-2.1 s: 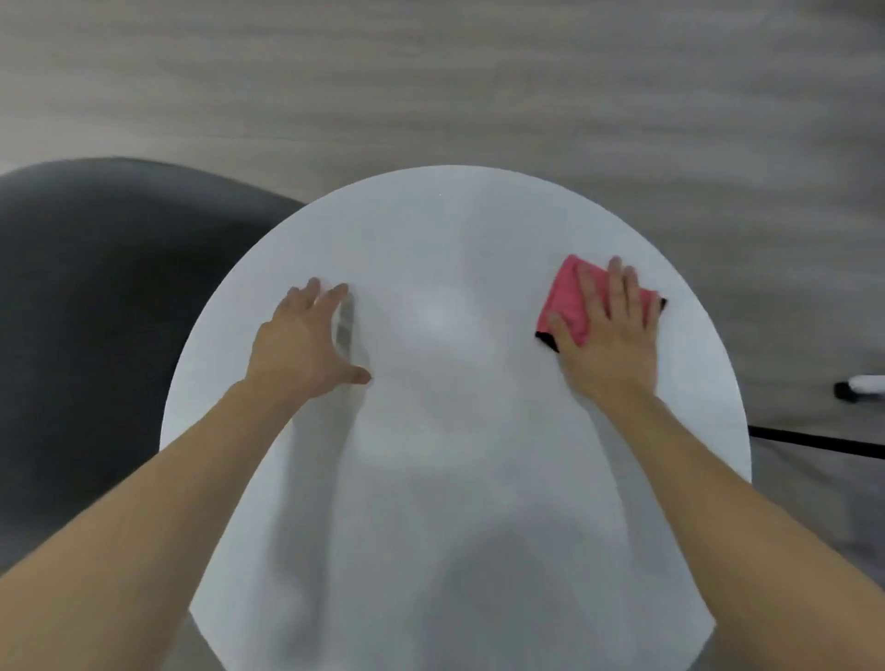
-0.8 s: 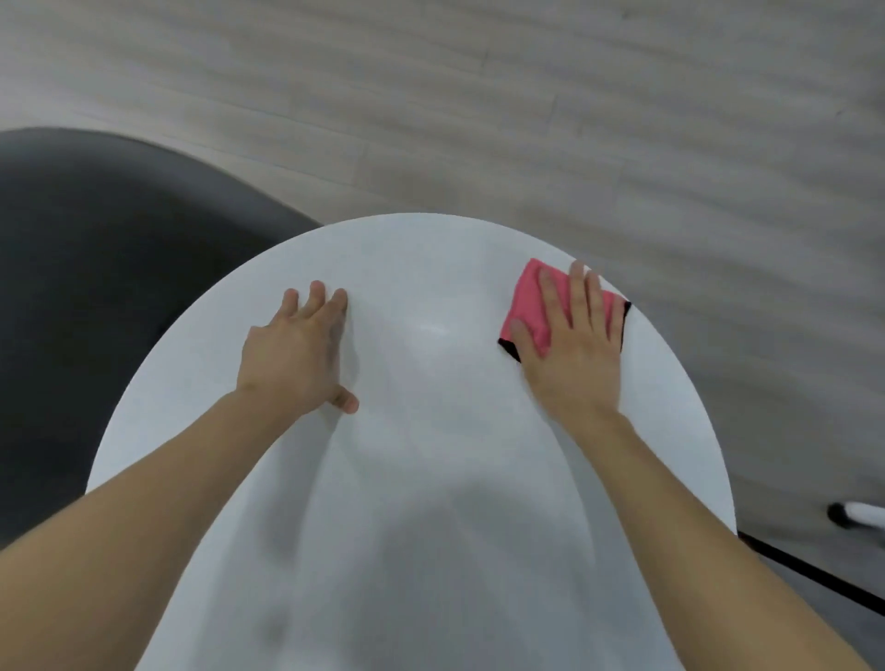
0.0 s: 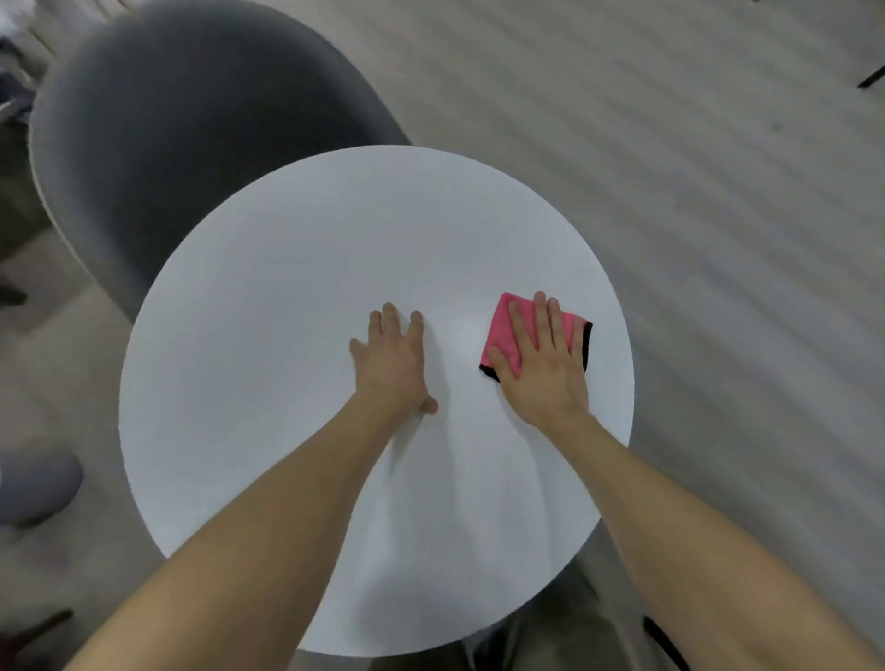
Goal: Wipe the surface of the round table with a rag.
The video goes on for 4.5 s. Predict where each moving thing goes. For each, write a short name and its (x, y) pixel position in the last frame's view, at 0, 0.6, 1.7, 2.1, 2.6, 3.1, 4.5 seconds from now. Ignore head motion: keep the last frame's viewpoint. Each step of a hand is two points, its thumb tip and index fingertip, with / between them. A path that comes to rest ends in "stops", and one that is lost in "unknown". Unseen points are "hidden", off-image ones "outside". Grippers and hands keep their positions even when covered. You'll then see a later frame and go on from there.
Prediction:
pink rag with black trim: (535, 339) (526, 326) (473, 192) (550, 245) (580, 388) (575, 422) (492, 228)
left hand: (439, 412)/(411, 309) (433, 414)/(400, 300) (600, 391)/(555, 391) (611, 380)/(548, 383) (608, 484)/(571, 499) (613, 525)/(559, 510) (470, 335)/(432, 368)
right hand: (499, 347)/(525, 304) (518, 361)/(482, 319) (486, 222)/(439, 210) (576, 262)/(527, 270) (606, 427)/(553, 424) (601, 463)/(549, 462) (525, 241)/(484, 260)

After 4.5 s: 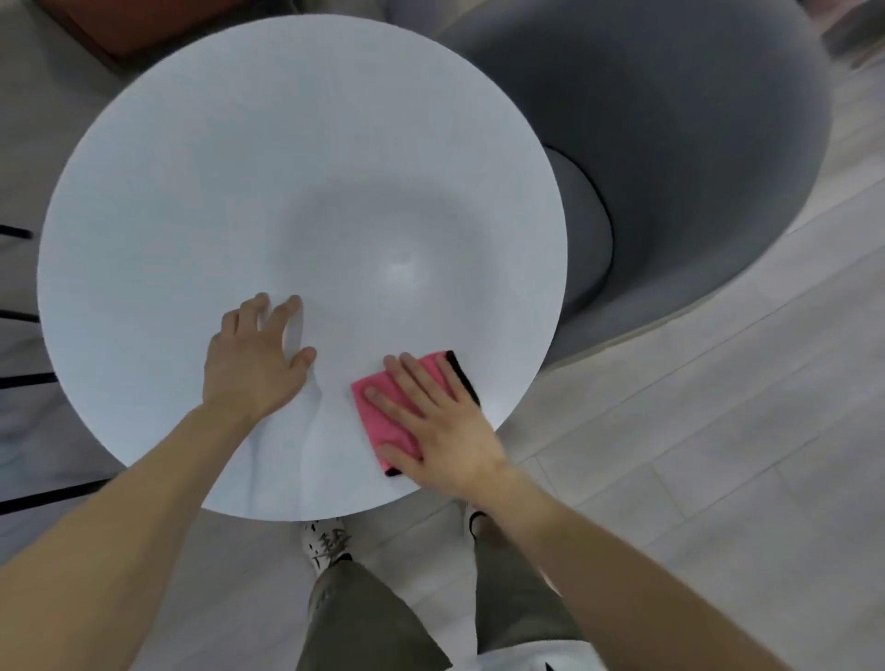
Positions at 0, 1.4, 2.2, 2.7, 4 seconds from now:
pink rag with black trim: (415, 411) (227, 299) (266, 396) (131, 410) (192, 442)
left hand: (309, 349)/(288, 299) (109, 225)/(122, 218) (119, 190)/(140, 182) (111, 225)/(152, 213) (187, 192)/(233, 213)
right hand: (383, 445)/(374, 386) (197, 325)/(196, 267) (251, 360)/(311, 359) (116, 372)/(174, 375) (212, 400)/(242, 457)

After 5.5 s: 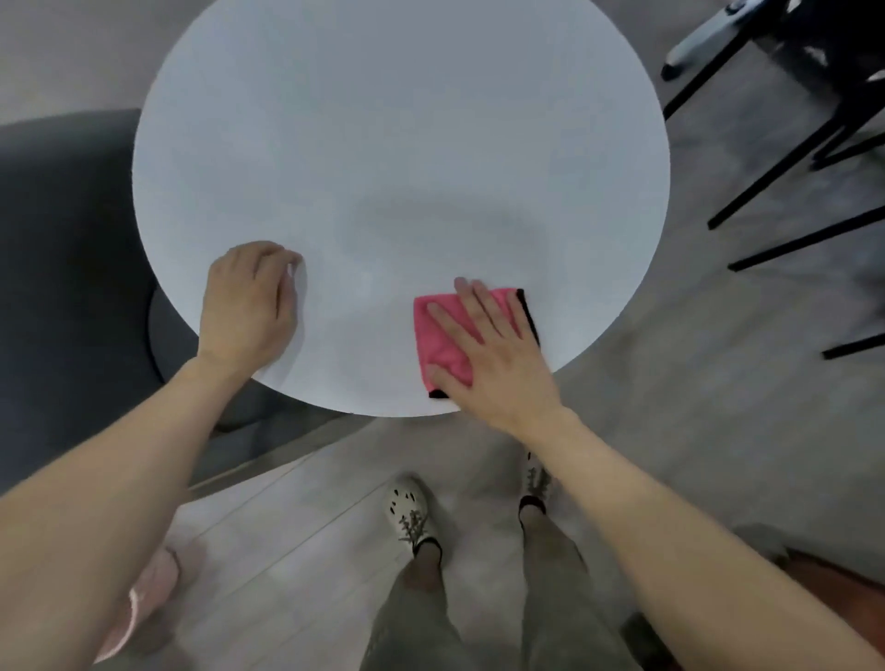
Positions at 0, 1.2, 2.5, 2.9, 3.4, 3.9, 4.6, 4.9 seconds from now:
pink rag with black trim: (474, 340) (437, 294) (365, 383) (299, 463) (285, 472) (388, 440) (334, 416) (442, 405)
left hand: (278, 273)/(288, 262) (276, 280)/(287, 270) (333, 387)/(317, 382) (243, 481)/(275, 392) (245, 485)/(256, 475) (264, 377)/(316, 347) (285, 368)/(373, 337) (283, 371)/(372, 339)
right hand: (433, 359)/(443, 297) (399, 291)/(436, 247) (379, 412)/(413, 414) (332, 488)/(413, 431) (335, 489)/(333, 503) (388, 457)/(422, 454) (354, 415)/(381, 413) (444, 400)/(476, 406)

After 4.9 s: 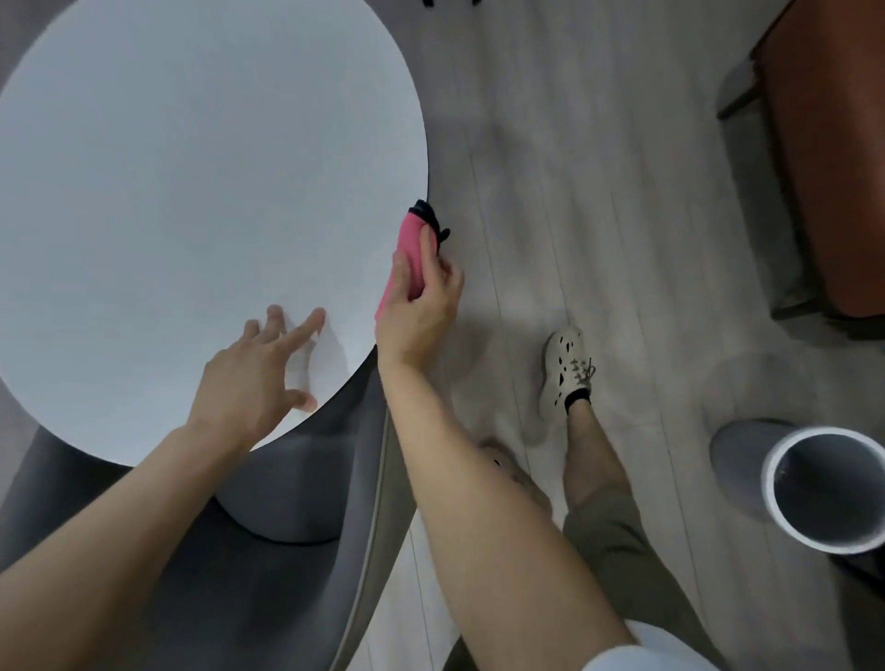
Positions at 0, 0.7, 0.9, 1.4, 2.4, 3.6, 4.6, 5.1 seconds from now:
pink rag with black trim: (409, 260) (400, 286) (416, 138) (395, 63) outside outside outside outside
left hand: (315, 396)/(320, 297) (319, 395)/(322, 292) (330, 366)/(327, 288) (349, 148)/(313, 8) (336, 132)/outside (329, 98)/(327, 67) (123, 30)/(85, 44) (125, 21)/(92, 41)
right hand: (403, 253)/(425, 230) (401, 274)/(424, 241) (419, 141)/(428, 107) (393, 79)/(414, 33) outside outside outside outside

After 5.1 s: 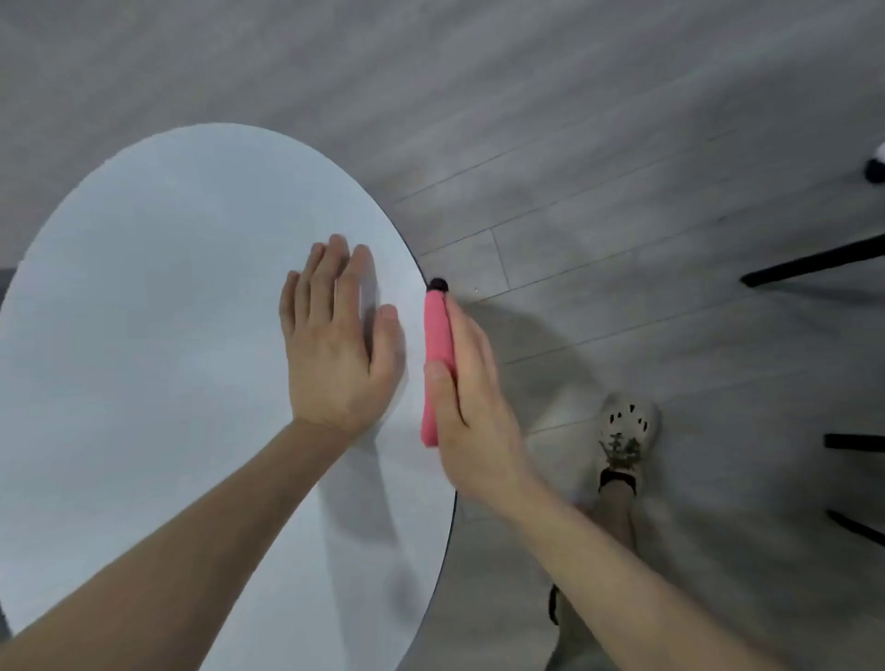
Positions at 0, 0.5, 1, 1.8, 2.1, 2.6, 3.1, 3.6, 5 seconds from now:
pink rag with black trim: (437, 360) (400, 274) (353, 203) (159, 151) (220, 128) (150, 140) (60, 218) (25, 278) outside
left hand: (374, 304)/(351, 251) (376, 304)/(350, 249) (378, 310)/(352, 257) (137, 193)/(116, 191) (138, 193)/(116, 191) (148, 202)/(127, 204) (152, 207)/(107, 230) (117, 206)/(108, 235) (36, 362)/(37, 409)
right hand: (433, 349)/(439, 284) (391, 268)/(373, 209) (337, 200)/(316, 153) (167, 146)/(142, 137) (217, 129)/(179, 119) (146, 142)/(114, 143) (53, 211)/(37, 223) (20, 271)/(4, 288) outside

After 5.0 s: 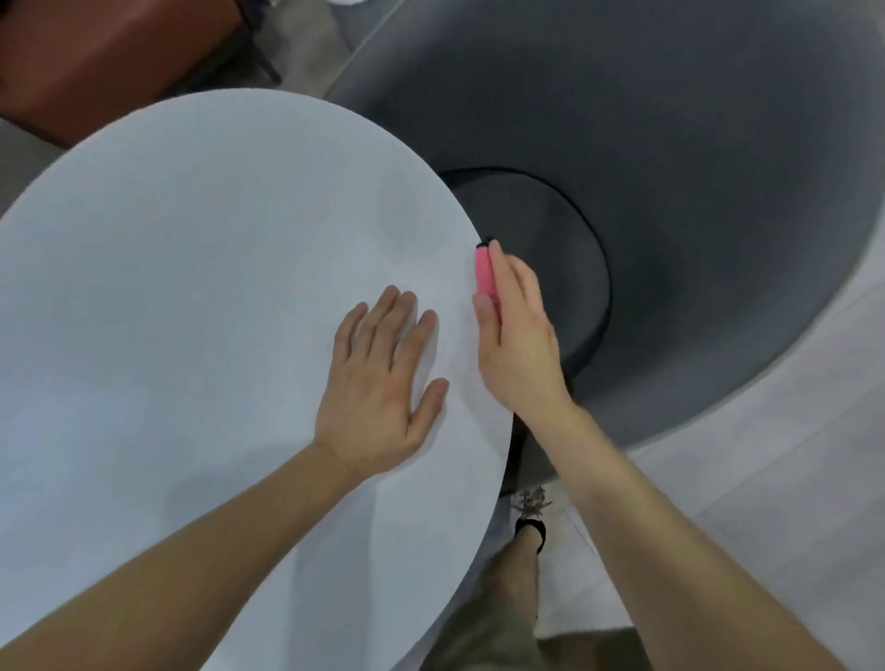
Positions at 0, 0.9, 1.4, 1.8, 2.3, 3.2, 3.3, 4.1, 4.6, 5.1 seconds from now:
pink rag with black trim: (485, 279) (436, 195) (353, 124) (177, 116) (313, 114) (739, 542) (871, 668) hidden hidden hidden
left hand: (436, 367)/(416, 310) (312, 179)/(284, 161) (316, 191)/(287, 174) (316, 184)/(288, 174) (318, 188)/(286, 169) (582, 430)/(630, 342) (804, 647)/outside unknown
right hand: (480, 285)/(496, 235) (430, 190)/(421, 148) (353, 129)/(337, 98) (186, 114)/(164, 111) (320, 119)/(303, 91) (703, 510)/(733, 470) (860, 628)/(862, 589) unknown

